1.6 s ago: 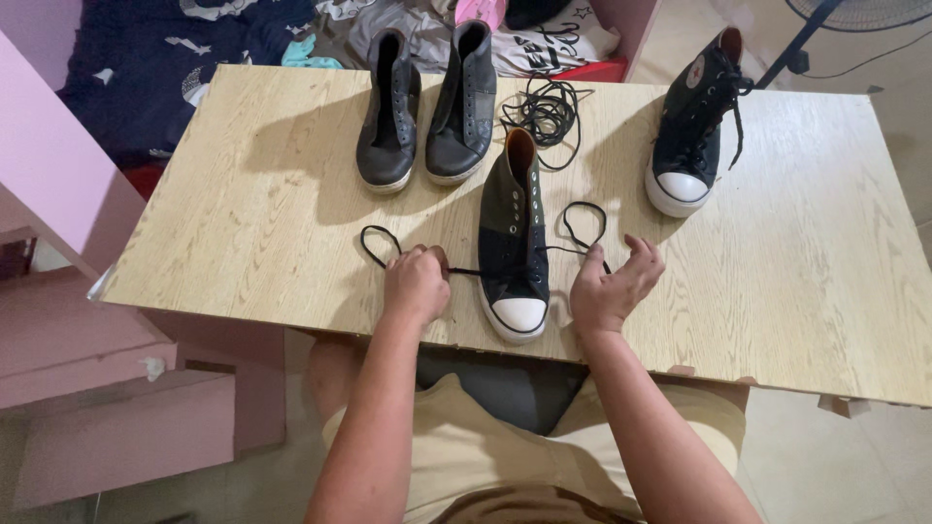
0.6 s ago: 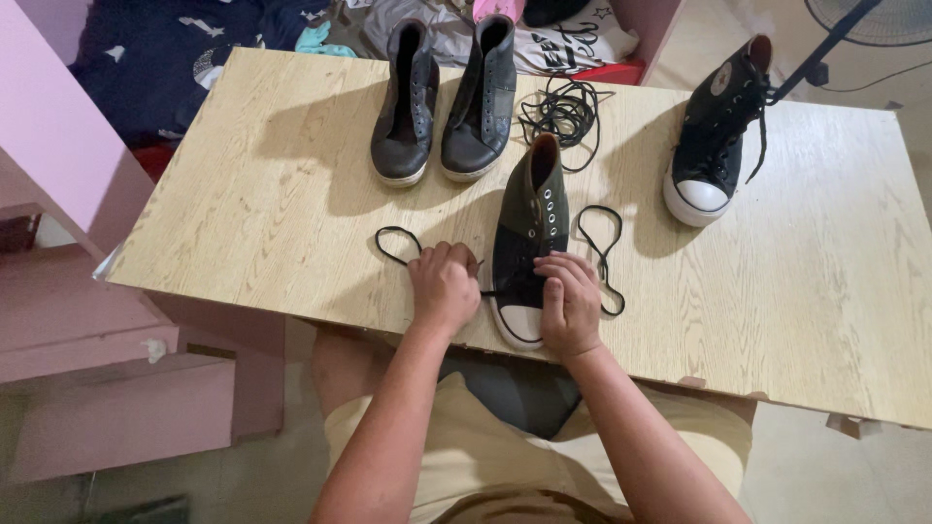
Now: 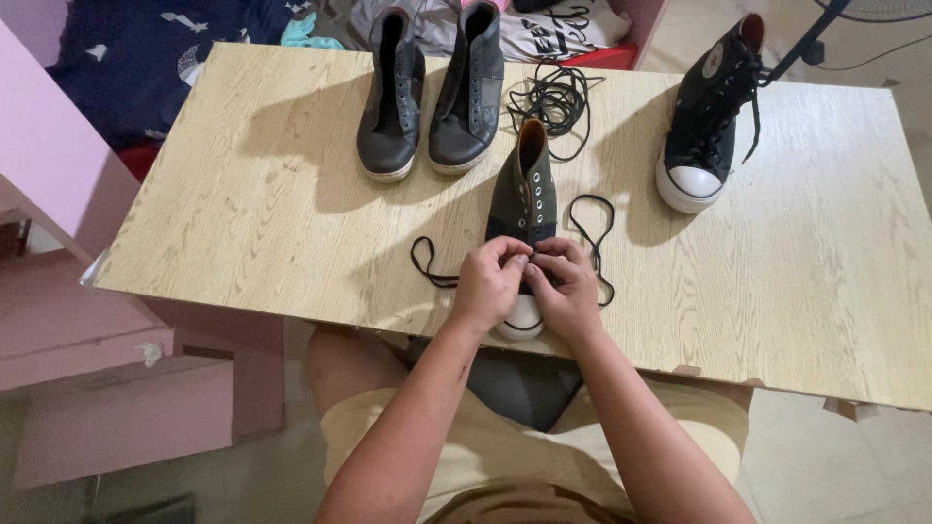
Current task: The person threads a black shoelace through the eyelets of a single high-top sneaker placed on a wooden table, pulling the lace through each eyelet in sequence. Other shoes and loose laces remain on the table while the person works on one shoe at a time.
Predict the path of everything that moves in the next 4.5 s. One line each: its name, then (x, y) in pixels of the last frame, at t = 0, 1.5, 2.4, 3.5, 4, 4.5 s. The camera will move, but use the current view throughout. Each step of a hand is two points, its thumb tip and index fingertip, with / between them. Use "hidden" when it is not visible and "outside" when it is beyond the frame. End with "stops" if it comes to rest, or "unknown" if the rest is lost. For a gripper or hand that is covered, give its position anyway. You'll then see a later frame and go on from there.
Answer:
black shoelace: (449, 279) (482, 291) (485, 281) (490, 283) (514, 254) (512, 255)
left hand: (522, 254)/(527, 252) (500, 232)/(507, 235) (501, 232)/(507, 236) (507, 243)/(510, 238) (505, 248)/(507, 241) (501, 247)/(499, 246)
right hand: (529, 270)/(532, 260) (524, 251)/(523, 245) (521, 252)/(527, 254) (524, 253)/(526, 249) stops

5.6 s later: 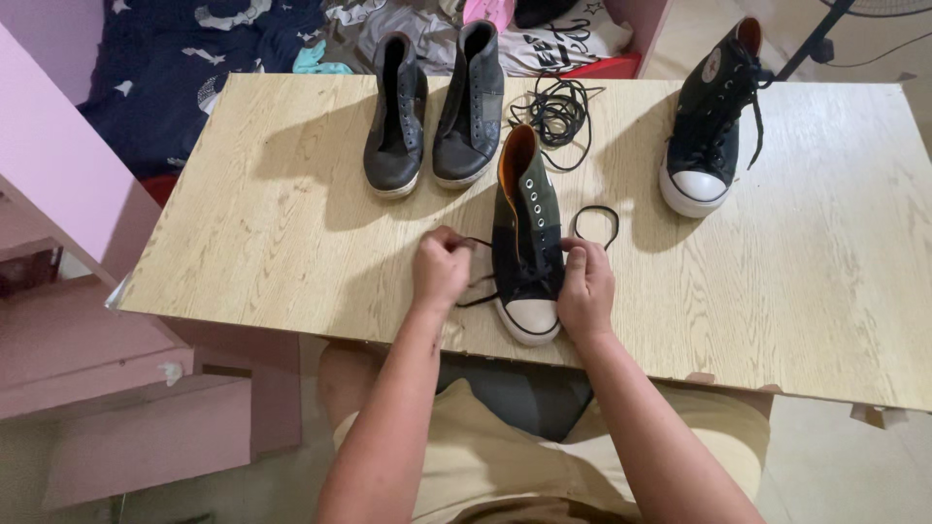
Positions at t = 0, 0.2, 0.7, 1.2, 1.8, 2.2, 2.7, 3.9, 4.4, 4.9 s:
black shoelace: (482, 243) (470, 253) (479, 246) (416, 256) (461, 255) (463, 255) (470, 263) (520, 258) (448, 273) (449, 271)
left hand: (468, 241)/(466, 243) (431, 256)/(428, 249) (457, 249)/(462, 251) (501, 262)/(493, 243) (420, 256)/(416, 262) (420, 255)/(415, 260) (448, 253)/(441, 257) (507, 251)/(506, 246) (532, 251)/(533, 251) (536, 253)/(530, 255)
right hand: (577, 247)/(564, 242) (578, 245)/(561, 245) (558, 250)/(557, 250) (562, 251)/(556, 253) (558, 253)/(564, 258) (585, 249)/(578, 257) (566, 248)/(580, 234) (545, 258)/(550, 238) stops

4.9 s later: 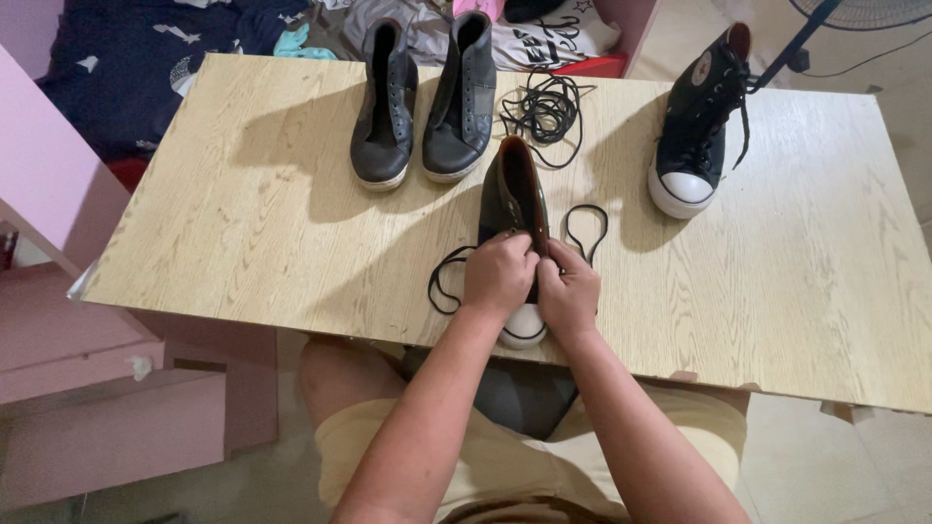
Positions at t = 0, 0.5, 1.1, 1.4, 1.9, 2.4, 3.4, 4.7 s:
black shoelace: (443, 266) (443, 266) (444, 263) (445, 260) (446, 256) (444, 251) (537, 244) (565, 236)
right hand: (547, 259)/(543, 240) (547, 254)/(545, 238) (546, 247)/(547, 233) (549, 244)/(549, 239) (552, 242)/(553, 229) (548, 238)/(548, 233) (544, 239)/(550, 232) (575, 243)/(610, 233)

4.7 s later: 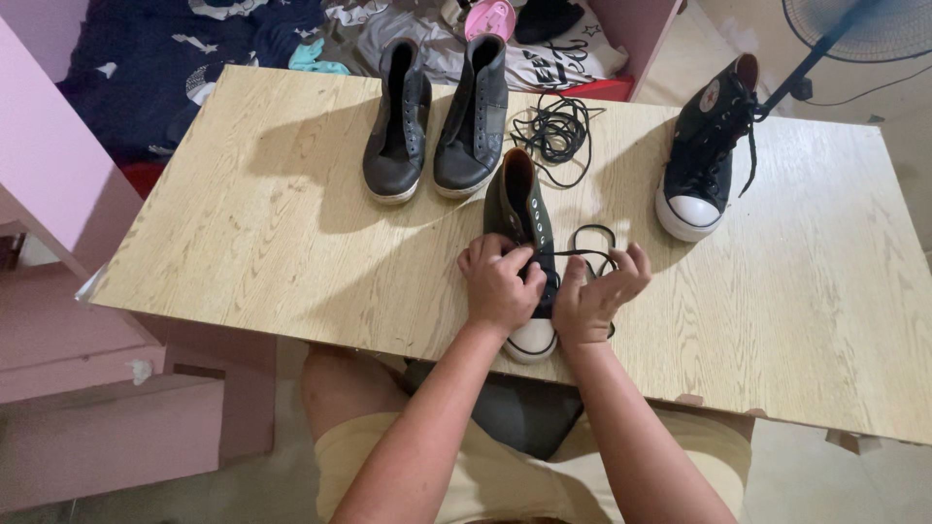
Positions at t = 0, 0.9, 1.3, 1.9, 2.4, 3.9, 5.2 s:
black and olive high-top sneaker with orange lining: (523, 239) (522, 240) (522, 239) (522, 239) (524, 246) (527, 253) (519, 258)
black shoelace: (571, 253) (569, 242) (569, 243) (568, 247) (573, 251) (569, 264) (470, 283)
left hand: (537, 267)/(533, 251) (535, 265)/(532, 250) (537, 264)/(533, 249) (538, 264)/(534, 250) (520, 252)/(514, 232) (525, 285)/(510, 287) (465, 322)/(457, 320)
right hand: (581, 261)/(615, 252) (571, 257)/(610, 239) (559, 259)/(562, 258) (552, 259)/(558, 249) (601, 254)/(599, 257) (588, 264)/(589, 268) (572, 276)/(588, 252)

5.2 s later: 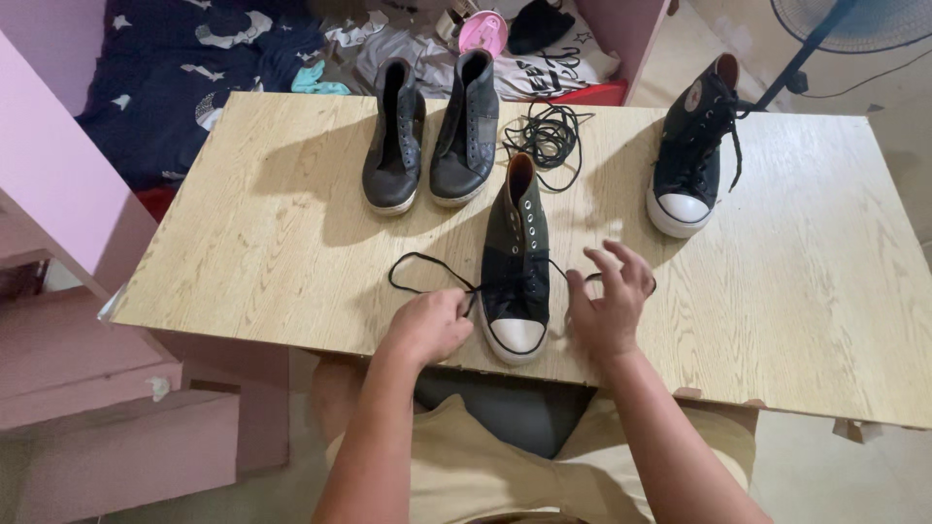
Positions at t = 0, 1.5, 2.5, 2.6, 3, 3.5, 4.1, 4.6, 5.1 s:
black shoelace: (469, 285) (608, 276) (606, 271) (605, 272) (606, 271) (608, 271) (607, 270) (617, 272) (484, 259)
left hand: (464, 324)/(457, 322) (533, 267)/(503, 256) (497, 258)/(501, 251) (497, 258)/(500, 250) (498, 257)/(502, 252) (502, 259)/(501, 252) (498, 263)/(500, 254) (475, 260)/(477, 259) (487, 264)/(488, 245)
right hand: (568, 275)/(582, 251) (543, 259)/(541, 266) (516, 268)/(519, 269) (515, 267)/(518, 268) (513, 268)/(519, 272) (515, 271)/(521, 274) (515, 263)/(518, 264) (549, 285)/(541, 262) (557, 263)/(560, 250)

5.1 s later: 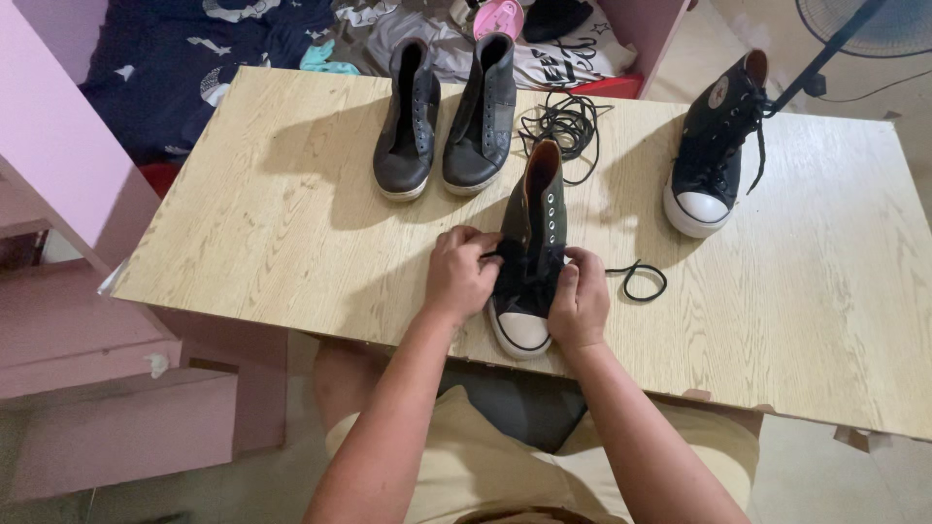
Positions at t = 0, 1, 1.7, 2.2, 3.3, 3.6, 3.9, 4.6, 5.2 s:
black shoelace: (492, 255) (510, 262) (472, 255) (425, 232) (460, 273) (473, 273) (436, 264) (465, 262) (458, 262)
left hand: (495, 260)/(496, 240) (509, 263)/(507, 251) (409, 246)/(402, 243) (493, 255)/(490, 251) (416, 295)/(420, 289) (450, 278)/(445, 277) (519, 257)/(521, 244) (542, 245)/(541, 243) (538, 247)/(547, 236)
right hand: (567, 261)/(570, 248) (552, 262)/(554, 263) (584, 254)/(577, 265) (570, 256)/(565, 269) (525, 274)/(561, 243) (531, 270)/(553, 246) (547, 259)/(560, 239) (562, 267)/(557, 244) (556, 261)/(553, 246)

